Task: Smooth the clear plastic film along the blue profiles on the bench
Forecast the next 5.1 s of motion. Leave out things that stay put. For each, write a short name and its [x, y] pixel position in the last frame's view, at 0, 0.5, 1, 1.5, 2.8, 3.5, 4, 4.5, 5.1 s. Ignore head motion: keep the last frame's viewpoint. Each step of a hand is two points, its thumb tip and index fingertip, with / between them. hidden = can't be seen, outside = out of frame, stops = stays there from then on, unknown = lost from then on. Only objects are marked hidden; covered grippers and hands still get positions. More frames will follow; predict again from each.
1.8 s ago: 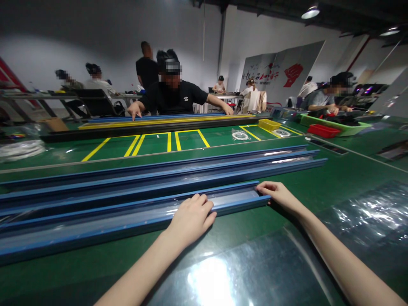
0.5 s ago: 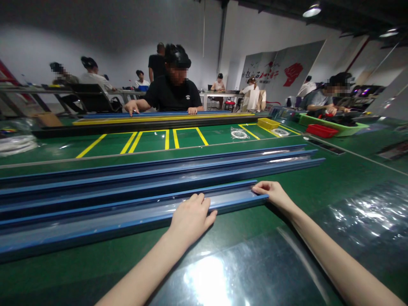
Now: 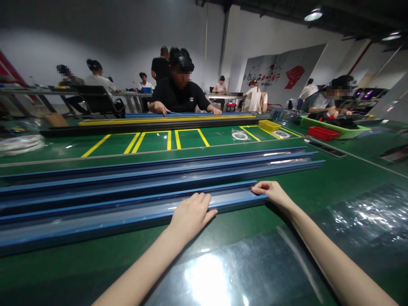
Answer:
long blue channel profile lined with clear film: [76, 226] [68, 230] [65, 230] [63, 230] [8, 240] outside outside [4, 237] [6, 236]
left hand: [214, 211]/[208, 206] [216, 211]/[205, 208] [215, 211]/[203, 210] [214, 210]/[204, 209] [214, 212]/[206, 209] [174, 217]/[164, 212] [171, 217]/[164, 213] [171, 217]/[163, 215] [172, 217]/[161, 217]
right hand: [251, 189]/[255, 192] [252, 189]/[255, 193] [252, 189]/[255, 193] [265, 183]/[259, 184] [240, 190]/[244, 197] [214, 188]/[221, 199] stops

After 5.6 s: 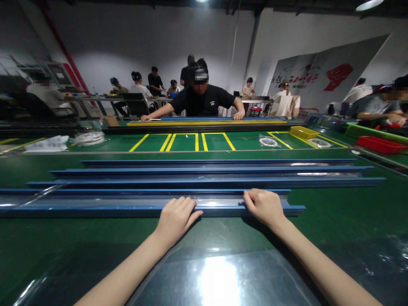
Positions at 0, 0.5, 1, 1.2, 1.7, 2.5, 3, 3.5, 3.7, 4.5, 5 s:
long blue channel profile lined with clear film: [96, 203] [95, 203] [95, 204] [92, 204] [112, 204] [119, 202] [119, 202] [118, 202] [117, 202] [111, 203] [106, 205]
left hand: [201, 211]/[193, 210] [201, 211]/[190, 212] [201, 211]/[191, 211] [200, 211]/[196, 205] [198, 208]/[195, 197] [199, 210]/[194, 201] [199, 209]/[193, 204] [199, 210]/[191, 206] [199, 210]/[196, 200] [198, 209]/[193, 204] [199, 207]/[193, 204]
right hand: [245, 192]/[250, 204] [244, 192]/[250, 205] [230, 196]/[236, 205] [229, 195]/[236, 205] [261, 191]/[263, 201] [264, 188]/[269, 201] [264, 187]/[269, 200] [263, 187]/[269, 201] [262, 188]/[269, 201] [247, 199]/[253, 206] [219, 193]/[224, 200]

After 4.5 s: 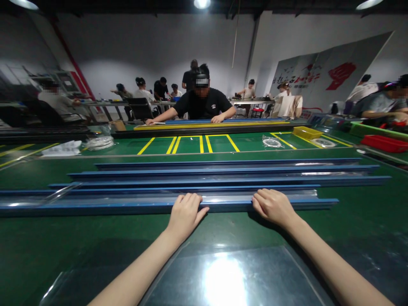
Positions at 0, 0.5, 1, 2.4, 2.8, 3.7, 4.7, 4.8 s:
long blue channel profile lined with clear film: [127, 202] [124, 204] [124, 203] [172, 202] [176, 201] [181, 202] stops
right hand: [253, 198]/[259, 205] [227, 192]/[231, 199] [220, 189]/[226, 198] [265, 186]/[274, 196] [240, 188]/[247, 199] [240, 191]/[245, 202] stops

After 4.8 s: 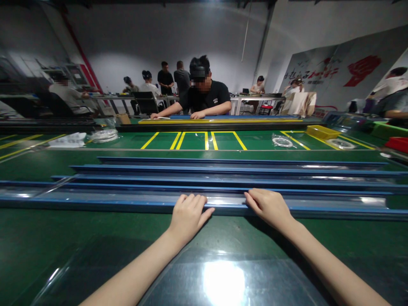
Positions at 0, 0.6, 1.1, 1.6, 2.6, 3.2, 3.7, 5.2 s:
long blue channel profile lined with clear film: [182, 201] [181, 202] [183, 201] [201, 199] [211, 199] stops
left hand: [213, 209]/[205, 206] [214, 208]/[202, 208] [213, 209]/[206, 202] [211, 208]/[207, 196] [210, 206]/[206, 200] [210, 205]/[203, 204] stops
right hand: [246, 195]/[252, 204] [246, 193]/[252, 204] [249, 192]/[254, 203] [271, 189]/[277, 201] [255, 192]/[258, 203] [248, 194]/[252, 203] stops

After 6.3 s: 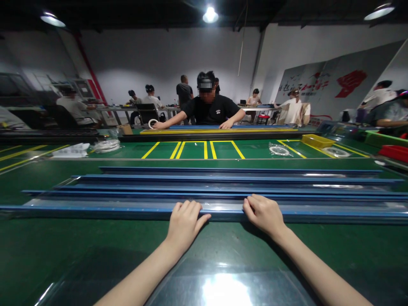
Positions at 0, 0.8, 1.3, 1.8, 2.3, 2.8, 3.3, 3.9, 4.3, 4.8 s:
long blue channel profile lined with clear film: [214, 208] [246, 207] [246, 207] [245, 208] [245, 208] stops
left hand: [208, 215]/[201, 214] [206, 215]/[203, 204] [206, 214]/[202, 207] [205, 214]/[201, 209] [206, 215]/[201, 208] [206, 215]/[200, 212] stops
right hand: [246, 201]/[250, 210] [284, 198]/[288, 209] [283, 199]/[289, 210] [278, 194]/[280, 205] [246, 199]/[249, 209] [249, 200]/[253, 211] stops

